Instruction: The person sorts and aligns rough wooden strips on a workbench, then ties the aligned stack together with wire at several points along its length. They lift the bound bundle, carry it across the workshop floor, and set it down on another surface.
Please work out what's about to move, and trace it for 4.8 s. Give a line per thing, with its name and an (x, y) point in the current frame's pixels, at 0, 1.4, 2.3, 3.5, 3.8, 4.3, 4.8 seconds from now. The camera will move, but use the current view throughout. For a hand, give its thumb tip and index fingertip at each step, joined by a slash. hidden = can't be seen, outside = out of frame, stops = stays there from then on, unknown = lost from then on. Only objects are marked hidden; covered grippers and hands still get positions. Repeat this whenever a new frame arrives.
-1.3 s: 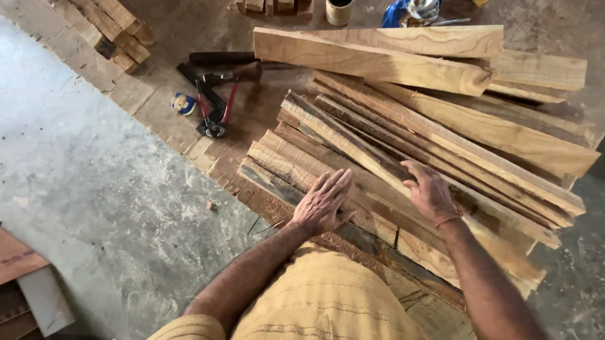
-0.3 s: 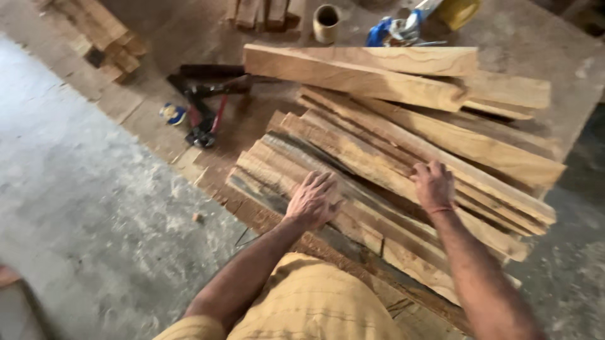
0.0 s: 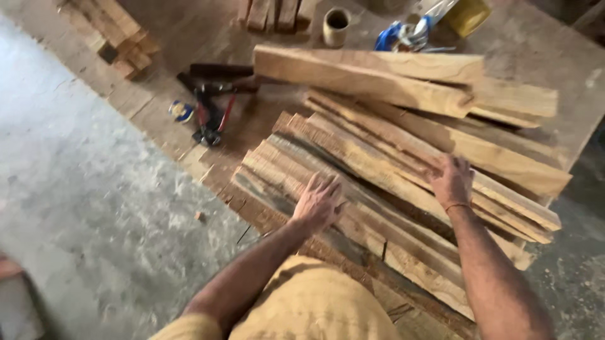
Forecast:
rough wooden strip with dark bark edge: (389, 210) (389, 210) (389, 210) (389, 210) (389, 210) (392, 197) (394, 215)
pinkish wooden strip with wavy grain: (435, 159) (429, 176) (423, 172) stops
left hand: (346, 205)/(341, 186) (341, 202)/(336, 174) (342, 203)/(339, 178) (342, 210)/(345, 194) (345, 214)/(349, 191) stops
right hand: (420, 170)/(436, 154) (418, 194)/(422, 162) (388, 192)/(392, 174) (384, 233)/(388, 217) (516, 249)/(528, 256) (494, 266)/(515, 276) (416, 206)/(427, 186)

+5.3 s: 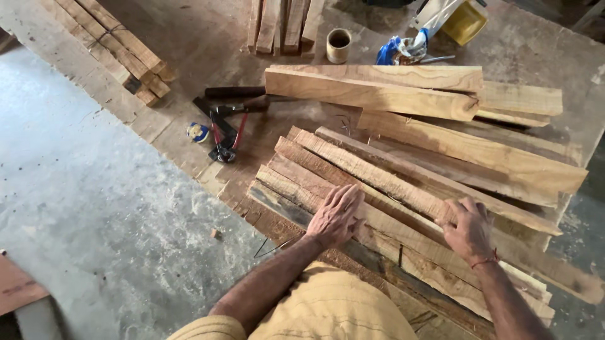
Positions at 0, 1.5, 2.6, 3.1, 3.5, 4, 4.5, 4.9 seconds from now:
wooden strip with saw marks: (425, 203) (402, 206) (388, 207) stops
pinkish wooden strip with wavy grain: (437, 179) (444, 183) (352, 240) (368, 246) stops
thin dark binding wire: (270, 247) (270, 247) (270, 247) (333, 135) (369, 178) (347, 180) (347, 177) (356, 161)
left hand: (363, 221)/(361, 193) (367, 195)/(371, 177) (344, 251)/(345, 216) (358, 146)/(339, 128) (374, 170)/(376, 170) (284, 202)/(286, 195) (295, 248)/(294, 244) (298, 246)/(300, 241)
right hand: (439, 223)/(447, 203) (443, 193)/(448, 169) (439, 237)/(442, 234) (410, 223)/(419, 217) (414, 216)/(420, 210) (331, 193)/(327, 192) (325, 194)/(321, 196) (358, 145)/(354, 147)

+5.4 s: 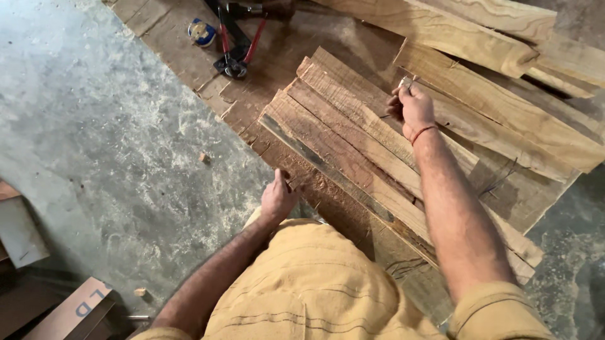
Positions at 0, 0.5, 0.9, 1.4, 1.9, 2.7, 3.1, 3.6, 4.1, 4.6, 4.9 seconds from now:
thin dark binding wire: (389, 113) (292, 190) (300, 180) (344, 180) (332, 133) (328, 127) (327, 133) (328, 126) (324, 114) (337, 121) (340, 118)
left hand: (305, 184)/(290, 172) (283, 181)/(272, 174) (282, 199)/(280, 199) (338, 187)/(339, 189) (341, 129)/(334, 137) (341, 112)/(346, 115) (343, 114)/(352, 111) (336, 114)/(338, 116) (333, 95)/(321, 101) (358, 112)/(345, 110) (354, 118)/(344, 113)
right hand: (396, 78)/(390, 84) (389, 124)/(389, 120) (381, 127)/(391, 125) (370, 88)/(365, 100) (344, 121)/(337, 124) (325, 134)/(347, 117) (332, 158)/(344, 134) (339, 75)/(333, 83) (358, 114)/(351, 108) (343, 113)/(341, 117) (345, 104)/(348, 111)

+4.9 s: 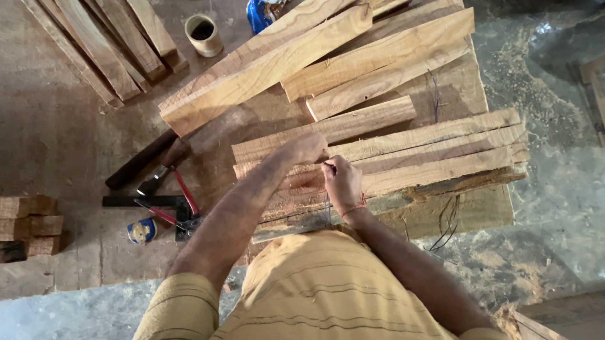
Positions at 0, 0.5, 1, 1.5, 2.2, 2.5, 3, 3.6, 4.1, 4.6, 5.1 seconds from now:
left hand: (331, 160)/(321, 162) (324, 160)/(315, 160) (301, 139)/(302, 153) (316, 161)/(315, 160) (312, 147)/(310, 147) (304, 159)/(298, 148) (314, 155)/(311, 159) (320, 157)/(313, 155) (313, 157)/(313, 154) (317, 155)/(318, 155) (316, 152)/(313, 149)

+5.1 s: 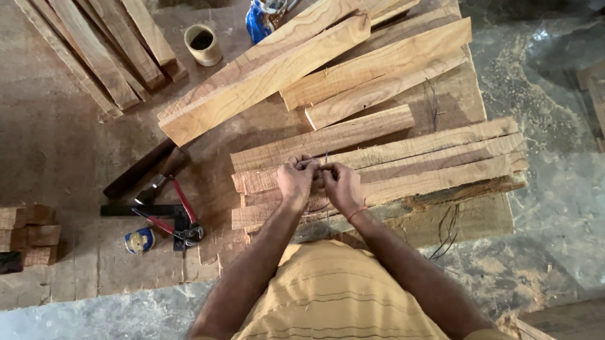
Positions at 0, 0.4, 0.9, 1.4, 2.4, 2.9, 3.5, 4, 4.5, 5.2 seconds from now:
thin dark binding wire: (322, 174) (320, 174) (318, 183) (321, 189) (325, 203) (327, 210) (325, 208) (326, 205) (325, 207) (325, 194)
left hand: (316, 161)/(312, 159) (313, 171)/(317, 166) (305, 170)/(308, 172) (315, 171)/(316, 176) (318, 208)/(321, 203) (317, 186)/(314, 185) (322, 187)/(320, 181) (323, 186)/(320, 179) (318, 181)/(319, 183) (318, 181)/(317, 179)
right hand: (325, 170)/(321, 169) (321, 171)/(315, 173) (321, 175)/(321, 176) (331, 189)/(333, 190) (332, 186)/(335, 195) (331, 197)/(334, 204) (325, 222)/(342, 211) (339, 226)/(339, 227) (347, 225)/(345, 222) (336, 169)/(334, 174)

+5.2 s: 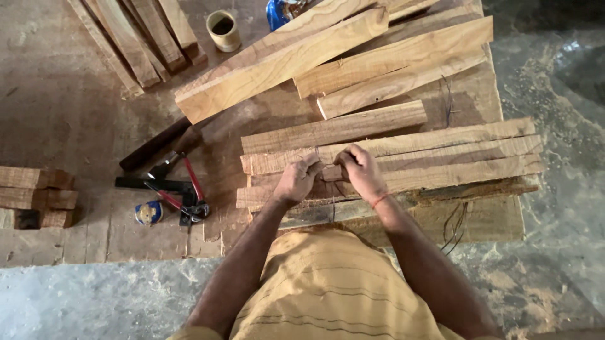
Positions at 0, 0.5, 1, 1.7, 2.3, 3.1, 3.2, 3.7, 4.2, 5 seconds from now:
thin dark binding wire: (327, 178) (322, 168) (322, 174) (325, 174) (326, 176) (321, 166) (321, 163) (331, 167) stops
left hand: (321, 164)/(320, 163) (318, 164)/(317, 162) (317, 164)/(317, 168) (311, 161)/(309, 148) (309, 160)/(315, 161) (310, 158)/(315, 157) (310, 158)/(315, 157) (327, 158)/(331, 154) (326, 157)/(331, 157) (321, 156)/(324, 146)
right hand: (340, 154)/(338, 159) (325, 155)/(319, 146) (321, 154)/(313, 148) (335, 135)/(330, 140) (340, 140)/(339, 134) (326, 120)/(323, 123) (336, 115)/(332, 118) (346, 156)/(341, 151) (400, 140)/(396, 139) (335, 160)/(333, 161)

